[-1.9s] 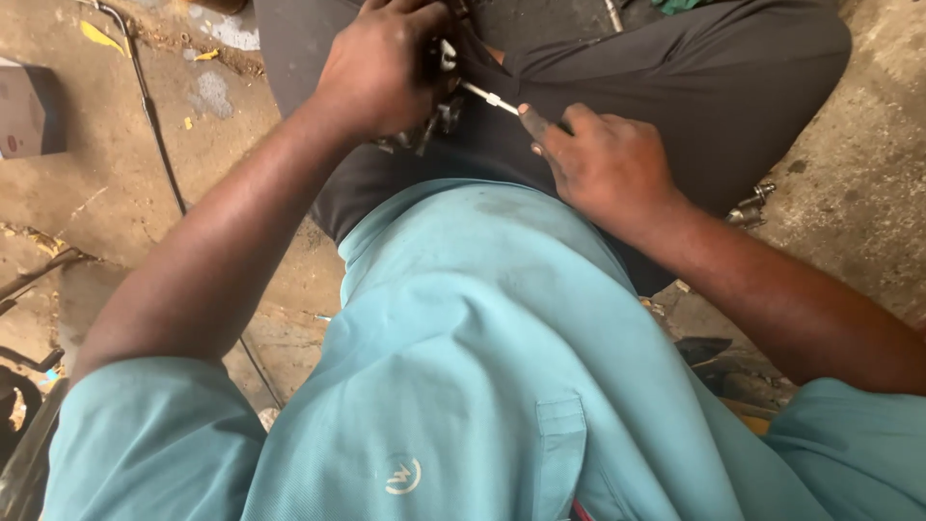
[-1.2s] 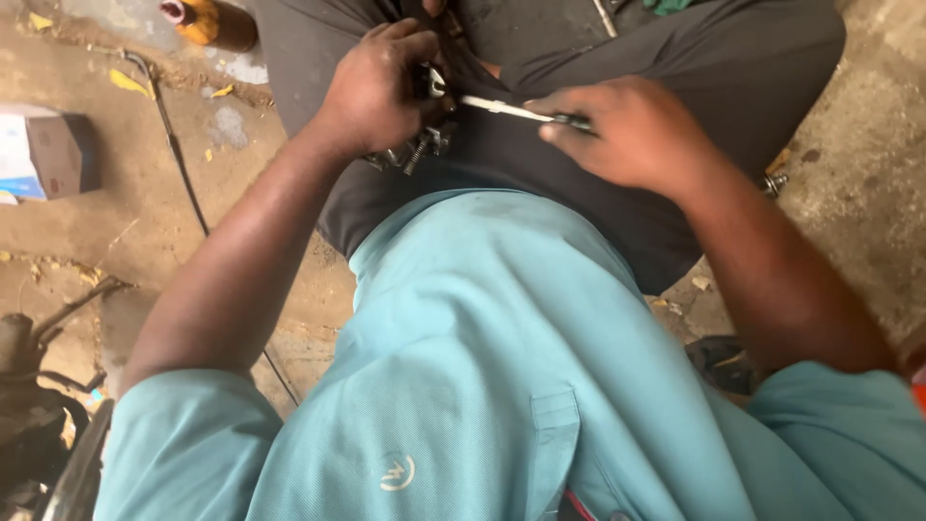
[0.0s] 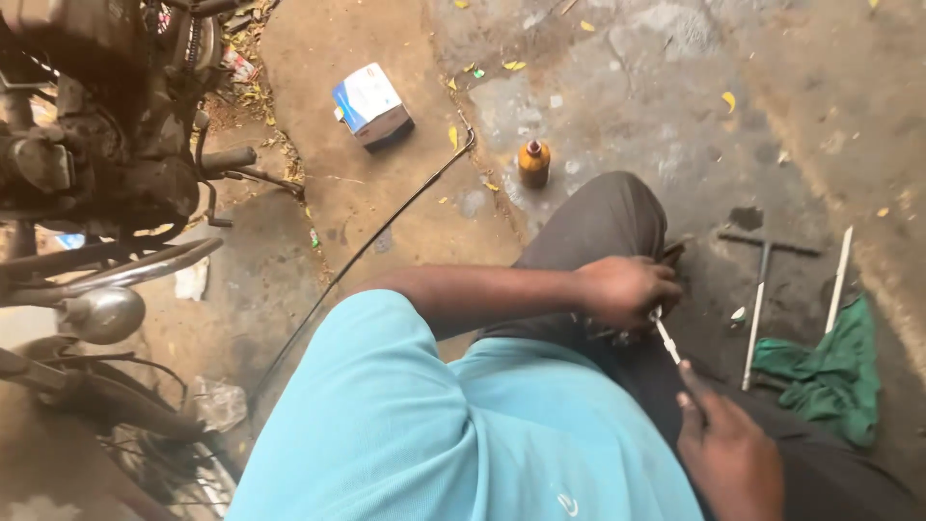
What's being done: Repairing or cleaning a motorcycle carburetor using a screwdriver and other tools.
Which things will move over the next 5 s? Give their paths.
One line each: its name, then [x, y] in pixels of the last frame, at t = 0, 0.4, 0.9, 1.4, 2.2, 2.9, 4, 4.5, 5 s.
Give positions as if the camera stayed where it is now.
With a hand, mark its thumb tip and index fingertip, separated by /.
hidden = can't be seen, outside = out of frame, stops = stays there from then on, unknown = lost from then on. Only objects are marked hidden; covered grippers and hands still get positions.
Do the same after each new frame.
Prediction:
silver metal carburetor: [631, 321] [625, 328] [608, 283] [607, 239] [736, 305] [917, 357] outside outside outside
green-handled screwdriver: [679, 362] [679, 377] [707, 379] [701, 360] [835, 368] outside outside outside outside
left hand: [647, 327]/[671, 303] [639, 329]/[661, 312] [627, 273]/[633, 243] [626, 193]/[623, 197] [720, 230]/[756, 261] outside outside outside outside
right hand: [681, 396]/[684, 363] [685, 401]/[689, 374] [699, 396]/[709, 367] [696, 383]/[702, 358] [770, 353]/[802, 332] outside outside outside outside

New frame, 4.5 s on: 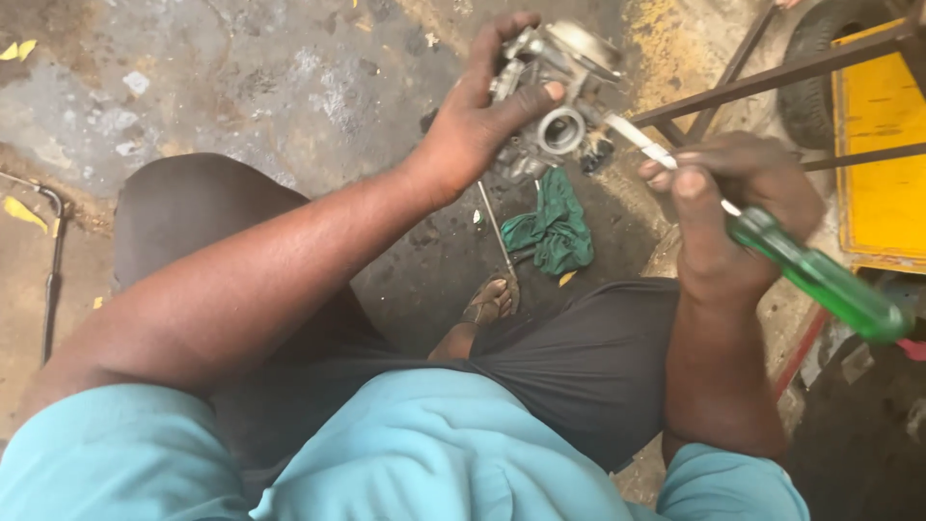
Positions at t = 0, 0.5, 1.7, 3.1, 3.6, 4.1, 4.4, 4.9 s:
silver metal carburetor: [551, 98] [527, 80] [534, 68] [542, 133] [548, 124] [547, 130] stops
green-handled screwdriver: [745, 224] [775, 136] [595, 121] [641, 100] [640, 83] [649, 86] [646, 92] [642, 96]
left hand: [548, 96]/[523, 21] [505, 60]/[513, 2] [486, 21]/outside [523, 81]/[543, 72] [511, 65]/[554, 53] [513, 80]/[558, 56] [517, 83]/[549, 67] [517, 85]/[549, 63]
right hand: [683, 169]/[695, 163] [716, 101]/[701, 119] [556, 141]/[584, 113] [585, 135]/[599, 58] [596, 114]/[589, 58] [598, 130]/[608, 52] [591, 133]/[604, 54] [587, 137]/[603, 55]

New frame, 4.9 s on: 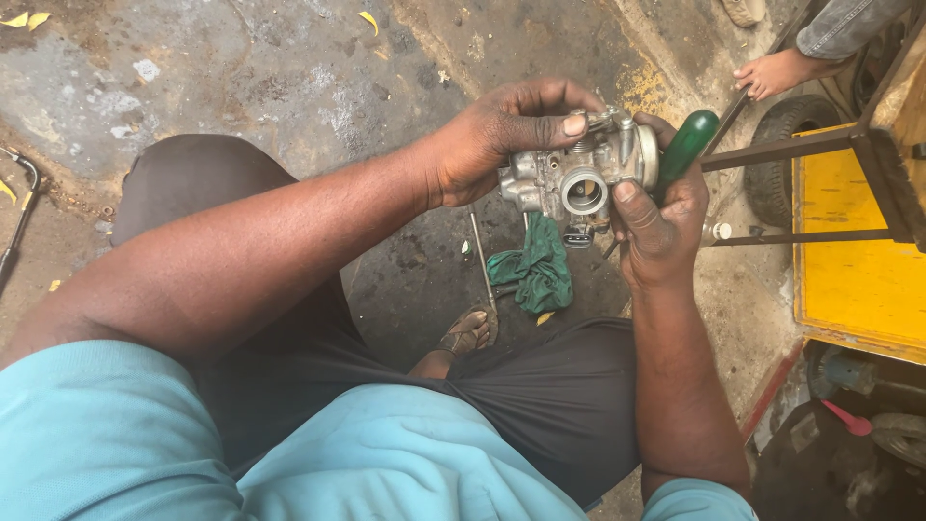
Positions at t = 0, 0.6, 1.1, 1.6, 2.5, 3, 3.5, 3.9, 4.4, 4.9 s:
silver metal carburetor: [580, 175] [598, 173] [575, 185] [552, 163] [562, 166] [551, 141] [530, 166] [564, 150] [539, 109] [545, 104]
green-handled screwdriver: [677, 164] [689, 157] [654, 155] [622, 178] [643, 159] [677, 153] [679, 144] [693, 158] [701, 192] [640, 194]
left hand: [577, 123]/[602, 113] [574, 156]/[594, 91] [590, 139]/[591, 177] [577, 109]/[572, 135] [574, 126]/[570, 151] [551, 100]/[567, 132] [543, 114]/[578, 154] [562, 100]/[585, 133] [556, 75]/[541, 66] [539, 65]/[534, 91]
right hand: [624, 186]/[646, 120] [653, 183]/[654, 115] [618, 169]/[615, 134] [581, 188]/[606, 133] [610, 170]/[616, 131] [659, 149]/[656, 130] [661, 145]/[654, 129] [666, 153]/[695, 140] [719, 204]/[863, 227] [621, 179]/[627, 170]

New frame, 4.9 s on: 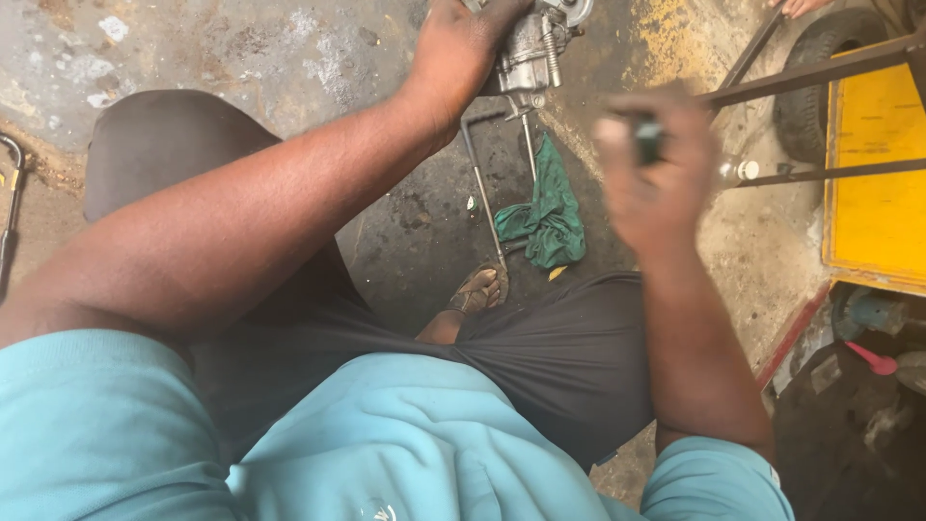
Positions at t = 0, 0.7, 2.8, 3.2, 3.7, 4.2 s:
silver metal carburetor: [532, 46] [551, 87] outside [545, 51] [580, 60] [591, 95]
green-handled screwdriver: [645, 139] [650, 124] hidden [611, 265] stops
steel pliers: hidden hidden hidden hidden [679, 127] [652, 162]
left hand: [521, 1]/[519, 32] [568, 58]/[529, 17] outside outside/[560, 5] [594, 25]/[563, 2] [620, 62]/[594, 25]
right hand: [621, 124]/[628, 114] [600, 95]/[628, 65] [626, 272]/[638, 267] [686, 323]/[695, 311] [680, 194]/[699, 133] [657, 216]/[676, 170]

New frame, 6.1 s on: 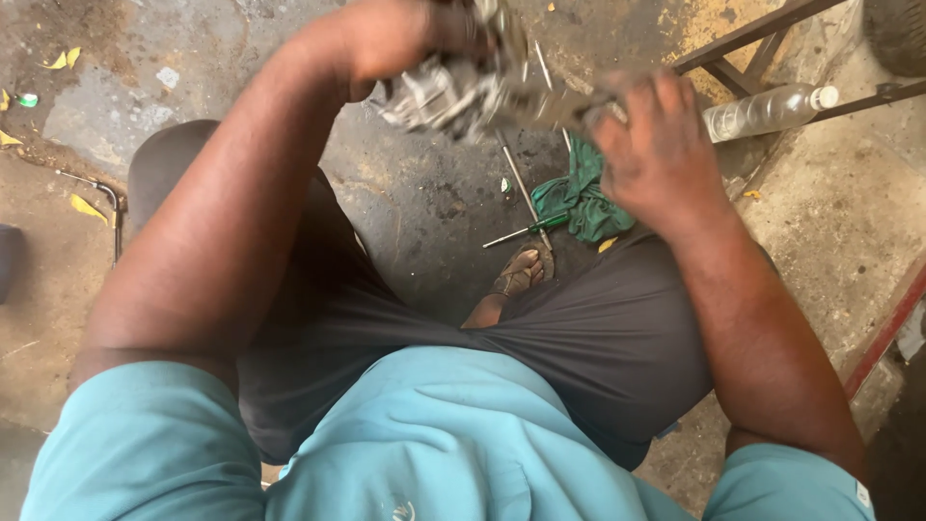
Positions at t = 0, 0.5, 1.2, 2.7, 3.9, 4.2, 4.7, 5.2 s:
silver metal carburetor: [451, 80] [481, 68] [480, 61] [500, 120] [530, 110] [527, 104] [528, 115] [536, 119]
steel pliers: [576, 107] [562, 82] [567, 71] [588, 119] [621, 90] [667, 88] [632, 104] [612, 106]
left hand: [477, 34]/[492, 32] outside/[471, 23] outside [525, 73]/[539, 83] [521, 60]/[536, 88] [519, 50]/[533, 79] [528, 64]/[527, 77] [523, 64]/[499, 77]
right hand: [606, 126]/[586, 108] [590, 156]/[589, 105] [606, 146]/[597, 102] [555, 157]/[560, 88] [572, 117]/[592, 74] [607, 95]/[625, 46] [578, 132]/[596, 77] [562, 130]/[597, 79]

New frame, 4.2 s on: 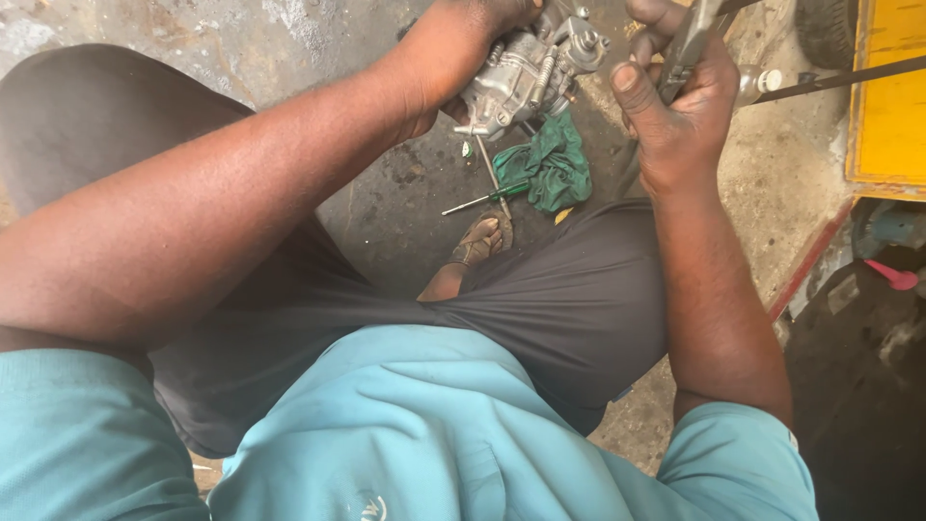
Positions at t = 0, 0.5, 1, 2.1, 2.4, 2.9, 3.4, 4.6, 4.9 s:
silver metal carburetor: [528, 72] [527, 85] [537, 89] [534, 98] [538, 93] [540, 73] [500, 19] [517, 0] outside
steel pliers: [674, 75] [636, 87] [622, 86] [596, 112] [604, 105] [682, 97] [753, 104] [654, 71] [676, 72]
left hand: [531, 11]/[535, 47] [535, 28]/[526, 45] [530, 27]/[497, 39] [543, 36]/[517, 40] [550, 41]/[513, 34] [542, 10]/[518, 23] outside outside outside
right hand: [616, 74]/[637, 25] [579, 109]/[604, 54] [571, 104]/[608, 55] [565, 128]/[597, 61] [561, 124]/[607, 88] [637, 84]/[666, 36] [761, 47]/[753, 46] [643, 133]/[678, 38] [672, 116]/[675, 45]

